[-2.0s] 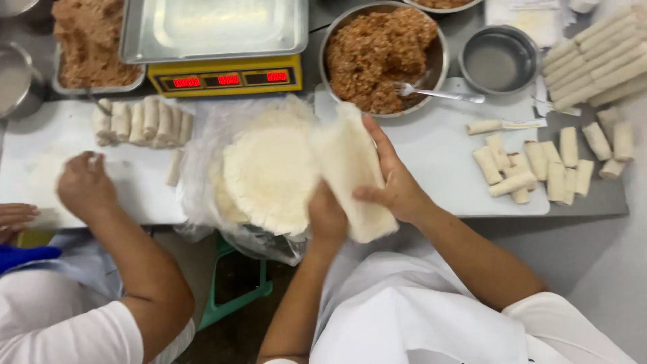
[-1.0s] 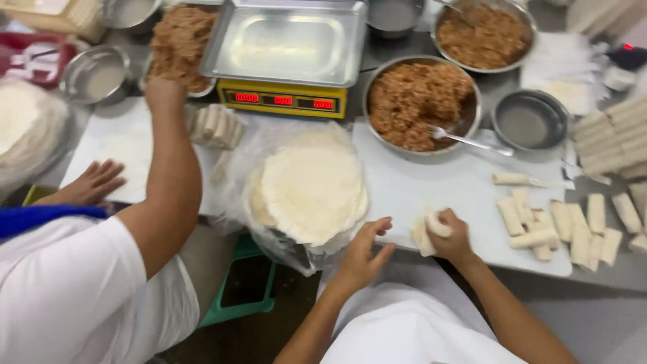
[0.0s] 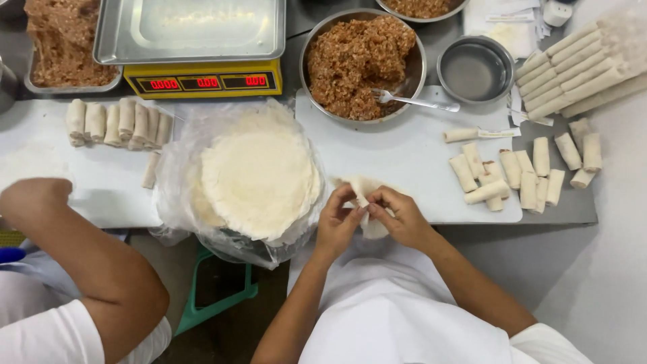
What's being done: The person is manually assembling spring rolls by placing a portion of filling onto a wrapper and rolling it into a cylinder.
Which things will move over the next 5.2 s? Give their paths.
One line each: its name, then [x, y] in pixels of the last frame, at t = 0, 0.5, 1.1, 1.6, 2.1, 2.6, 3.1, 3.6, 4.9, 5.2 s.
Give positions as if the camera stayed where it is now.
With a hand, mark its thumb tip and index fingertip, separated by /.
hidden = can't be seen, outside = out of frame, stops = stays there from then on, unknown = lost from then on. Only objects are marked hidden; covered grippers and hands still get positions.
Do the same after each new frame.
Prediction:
thin spring roll wrapper: [366, 204] [380, 207] [376, 203] [422, 194] [387, 171] [378, 179] [365, 187] [378, 195] [381, 167] [383, 184]
thin spring roll wrapper: hidden hidden hidden [325, 201] [240, 179] stops
left hand: [364, 210]/[355, 185] [354, 193]/[356, 187] [369, 199]/[357, 175] [294, 187]/[295, 173] [228, 185]/[205, 166] [372, 207]/[360, 189] [350, 200]/[345, 183] [375, 204]/[373, 188] [375, 191]/[354, 157] [283, 193]/[268, 179]
right hand: [366, 207]/[365, 208] [397, 193]/[403, 177] [385, 205]/[391, 182] [452, 176]/[447, 169] [412, 169]/[410, 160] [376, 210]/[373, 211] [389, 201]/[387, 204] [373, 208]/[380, 180] [397, 175]/[396, 165] [401, 175]/[402, 171]

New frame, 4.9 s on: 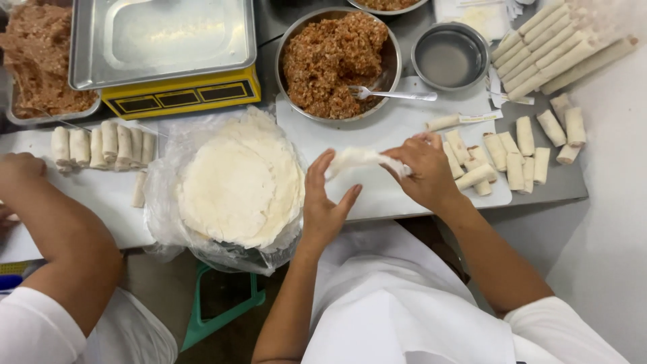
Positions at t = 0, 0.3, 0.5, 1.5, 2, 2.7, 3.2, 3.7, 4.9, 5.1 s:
thin spring roll wrapper: [364, 162] [367, 179] [305, 162] [364, 195] [379, 210] [398, 226] [389, 177] [420, 170] [393, 189] [384, 195]
left hand: [360, 186]/[335, 155] [273, 197]/[257, 185] [220, 202]/[221, 194] [355, 181]/[356, 174] [360, 187]/[356, 181] [374, 187]/[376, 185] [349, 161]/[358, 161] [376, 165]/[379, 161] [377, 187]/[382, 186] [396, 194]/[374, 178]
right hand: [381, 168]/[379, 159] [384, 168]/[384, 164] [328, 138]/[322, 132] [381, 189]/[380, 180] [392, 182]/[384, 181] [411, 182]/[405, 186] [425, 141]/[421, 150] [451, 149]/[446, 153] [404, 199]/[401, 176] [394, 183]/[387, 181]

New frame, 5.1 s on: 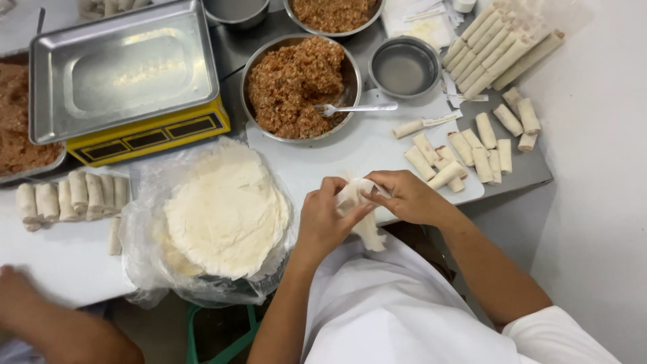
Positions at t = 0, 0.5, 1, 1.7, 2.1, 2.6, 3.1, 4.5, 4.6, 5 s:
thin spring roll wrapper: [362, 207] [372, 198] [374, 207] [367, 208] [364, 211] [354, 202] [356, 204] [430, 154] [402, 132] [356, 189]
thin spring roll wrapper: hidden hidden hidden hidden hidden hidden hidden [220, 222] [180, 242] [236, 208]
left hand: [373, 205]/[350, 192] [357, 201]/[350, 201] [356, 194]/[356, 189] [347, 189]/[347, 185] [351, 195]/[345, 195] [335, 199]/[330, 196] [331, 191]/[331, 190] [175, 245]/[179, 241] [160, 259]/[152, 248] [312, 220]/[306, 206]
right hand: [370, 193]/[364, 192] [383, 188]/[381, 180] [387, 192]/[383, 185] [387, 175]/[373, 178] [371, 182]/[367, 181] [369, 189]/[373, 191] [376, 190]/[376, 195] [429, 137]/[434, 130] [383, 150]/[383, 137] [380, 187]/[381, 156]

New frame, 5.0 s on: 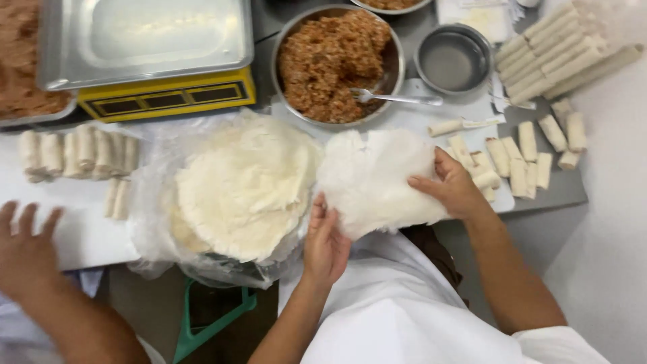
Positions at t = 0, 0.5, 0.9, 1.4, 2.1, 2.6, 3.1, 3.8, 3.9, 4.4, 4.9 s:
thin spring roll wrapper: [382, 182] [391, 184] [389, 185] [387, 195] [374, 208] [395, 136] [378, 205] [381, 208] [381, 210] [376, 201] [382, 206]
left hand: [332, 209]/[327, 192] [362, 222]/[357, 204] [367, 212]/[362, 200] [356, 205]/[359, 202] [350, 203]/[356, 194] [320, 169]/[290, 137] [372, 188]/[367, 175] [359, 176]/[362, 178] [354, 180]/[358, 182] [366, 183]/[367, 179] [367, 191]/[363, 171]
right hand: [407, 182]/[413, 149] [371, 219]/[368, 201] [380, 208]/[376, 196] [392, 186]/[394, 179] [384, 184]/[384, 185] [438, 159]/[433, 148] [399, 211]/[406, 181] [402, 178]/[395, 176] [385, 185]/[387, 180] [398, 186]/[393, 177] [380, 193]/[374, 181]

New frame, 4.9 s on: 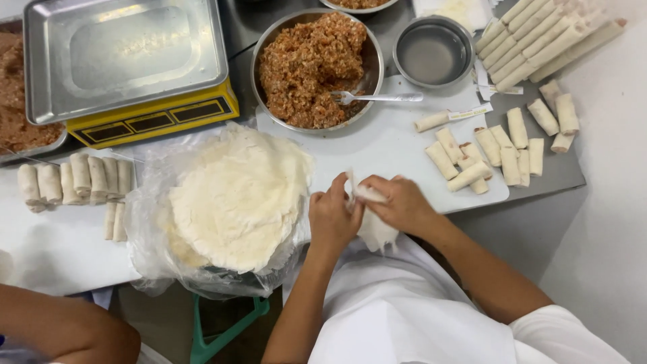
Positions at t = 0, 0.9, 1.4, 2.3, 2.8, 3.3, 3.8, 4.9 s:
thin spring roll wrapper: [371, 212] [398, 175] [353, 166] [340, 220] [358, 177] [362, 187] stops
metal fork: [377, 97] [377, 97] [377, 97] [377, 97] [377, 97] [377, 97] [363, 99] [401, 201]
left hand: [356, 199]/[349, 179] [209, 185]/[195, 186] [344, 207]/[350, 200] [300, 204]/[343, 187] [345, 210]/[358, 201] [345, 226]/[351, 217] [372, 233]/[380, 221] [376, 220]/[366, 195]
right hand: [369, 200]/[361, 189] [414, 149]/[414, 144] [404, 192]/[405, 177] [357, 222]/[345, 183] [408, 187]/[400, 181] [390, 115]/[394, 116] [382, 100]/[376, 94] [434, 196]/[419, 189]

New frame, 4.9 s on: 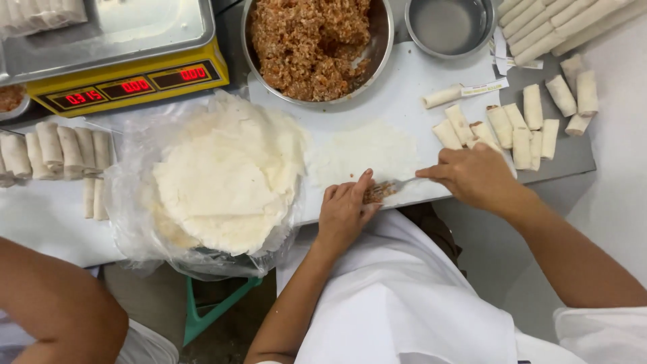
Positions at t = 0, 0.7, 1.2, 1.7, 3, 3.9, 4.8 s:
thin spring roll wrapper: [362, 164] [359, 162] [362, 162] [375, 159] [362, 186] [356, 176] [358, 181]
metal fork: [406, 181] [389, 71] stops
left hand: [377, 200]/[368, 174] [368, 195]/[367, 187] [348, 193]/[347, 187] [366, 191]/[374, 178] [355, 215]/[365, 203] [353, 197]/[353, 187] [357, 196]/[357, 186]
right hand: [439, 176]/[424, 168] [372, 194]/[368, 182] [396, 183]/[386, 172] [412, 177]/[406, 171] [369, 203]/[359, 166] [367, 196]/[367, 186] [362, 196]/[360, 186]

